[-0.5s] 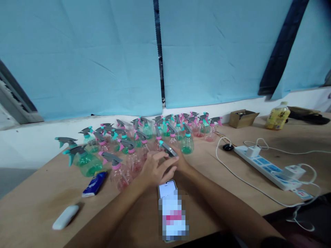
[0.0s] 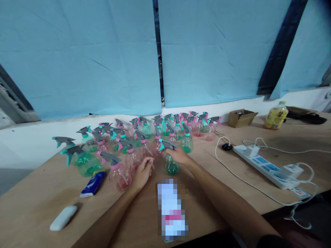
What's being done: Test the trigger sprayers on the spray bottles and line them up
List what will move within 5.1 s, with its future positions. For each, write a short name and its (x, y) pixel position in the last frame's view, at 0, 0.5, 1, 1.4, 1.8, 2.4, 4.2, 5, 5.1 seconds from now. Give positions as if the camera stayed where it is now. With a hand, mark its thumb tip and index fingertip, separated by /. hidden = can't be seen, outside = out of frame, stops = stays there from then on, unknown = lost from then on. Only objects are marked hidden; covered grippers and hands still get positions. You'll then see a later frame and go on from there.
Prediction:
green spray bottle with teal trigger: (171, 161) (170, 161) (170, 161) (169, 161) (169, 162) (176, 156) (197, 152) stops
pink spray bottle with grey head: (118, 174) (118, 174) (118, 174) (118, 174) (118, 174) (118, 174) (147, 165) (165, 162) (166, 162)
left hand: (152, 160)/(154, 161) (156, 164)/(157, 168) (155, 163)/(156, 166) (153, 163)/(155, 165) (154, 164)/(155, 166) (155, 166)/(156, 170) unknown
right hand: (165, 150)/(160, 148) (165, 151)/(159, 151) (164, 151)/(159, 152) (163, 151)/(158, 151) (163, 151)/(158, 151) (175, 148)/(174, 139) (142, 157)/(140, 143) (159, 154)/(152, 151) (159, 154)/(153, 152)

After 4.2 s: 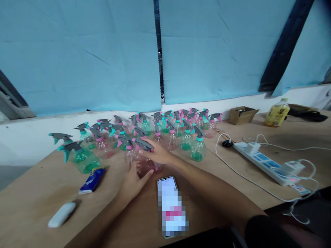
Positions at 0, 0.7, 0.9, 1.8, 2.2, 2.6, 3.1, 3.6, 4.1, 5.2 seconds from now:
pink spray bottle with grey head: (146, 162) (165, 159) stops
right hand: (141, 154)/(139, 140) (159, 151)/(151, 148) (159, 151)/(153, 149) (161, 152)/(156, 150) (160, 151)/(156, 150) (158, 149)/(157, 149) stops

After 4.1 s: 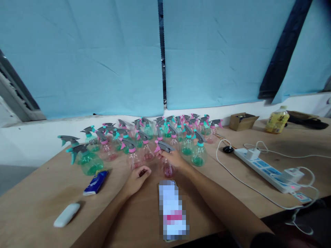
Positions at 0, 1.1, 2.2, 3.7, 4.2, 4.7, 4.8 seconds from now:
pink spray bottle with grey head: (168, 164) (167, 164) (165, 164) (123, 173) stops
pink spray bottle with grey head: (133, 158) (133, 158) (133, 158) (133, 158) (142, 157) (169, 159) (169, 159)
left hand: (150, 171)/(150, 175) (150, 171)/(151, 175) (151, 172)/(151, 176) (158, 187)/(157, 186) (146, 184)/(150, 182) (148, 178)/(151, 175) (150, 175)/(153, 173)
right hand: (160, 152)/(159, 154) (159, 152)/(158, 154) (158, 153)/(157, 156) (133, 144)/(132, 137) (144, 143)/(143, 143) (161, 148)/(161, 142) (161, 149)/(160, 144)

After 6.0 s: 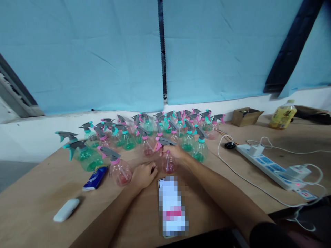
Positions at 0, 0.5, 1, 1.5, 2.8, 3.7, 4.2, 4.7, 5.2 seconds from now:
pink spray bottle with grey head: (168, 159) (167, 160) (167, 160) (163, 157) (129, 156) stops
pink spray bottle with grey head: (147, 145) (147, 145) (147, 145) (147, 145) (142, 140) (153, 154) (160, 156) (164, 157) (164, 158)
left hand: (156, 167)/(154, 171) (156, 168)/(155, 171) (156, 168)/(155, 172) (155, 169)/(153, 173) (156, 169)/(155, 171) (154, 171)/(151, 178) (157, 172)/(152, 181) (159, 173)/(154, 181) (159, 173)/(155, 182)
right hand: (164, 150)/(158, 150) (163, 152)/(157, 153) (163, 152)/(157, 152) (159, 148)/(158, 140) (132, 133)/(133, 125) (148, 144)/(144, 136) (154, 149)/(148, 147) (158, 149)/(151, 148) (159, 150)/(153, 150)

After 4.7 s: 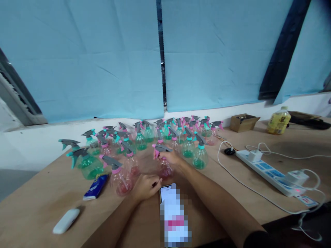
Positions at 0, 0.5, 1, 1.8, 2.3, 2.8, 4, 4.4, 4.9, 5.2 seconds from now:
pink spray bottle with grey head: (165, 164) (166, 165) (166, 165) (162, 160) (152, 159) (150, 155) (146, 154) stops
pink spray bottle with grey head: (161, 147) (161, 147) (161, 147) (161, 147) (161, 147) (161, 147) (160, 150) (162, 155) (164, 161) (165, 163)
left hand: (161, 180)/(156, 189) (161, 181)/(156, 189) (161, 180)/(156, 189) (160, 177)/(163, 177) (158, 174)/(158, 180) (153, 172)/(154, 171) (153, 170)/(152, 162) (153, 170)/(154, 167) (154, 171)/(155, 167) (154, 171)/(156, 169)
right hand: (160, 156)/(153, 155) (161, 157)/(155, 157) (161, 156)/(155, 155) (156, 152)/(155, 147) (148, 156)/(149, 150) (150, 156)/(151, 148) (159, 150)/(161, 145) unknown

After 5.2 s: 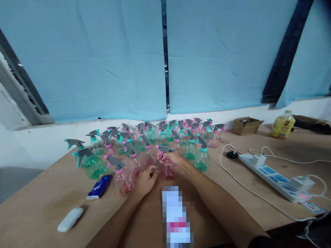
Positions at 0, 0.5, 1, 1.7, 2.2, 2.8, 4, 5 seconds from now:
pink spray bottle with grey head: (168, 164) (168, 164) (168, 164) (168, 164) (165, 156) (163, 151) (162, 147) (162, 147)
pink spray bottle with grey head: (177, 146) (177, 146) (177, 146) (177, 146) (177, 146) (177, 146) (176, 142) (169, 164)
left hand: (156, 172)/(158, 170) (157, 172)/(156, 179) (158, 173)/(156, 180) stops

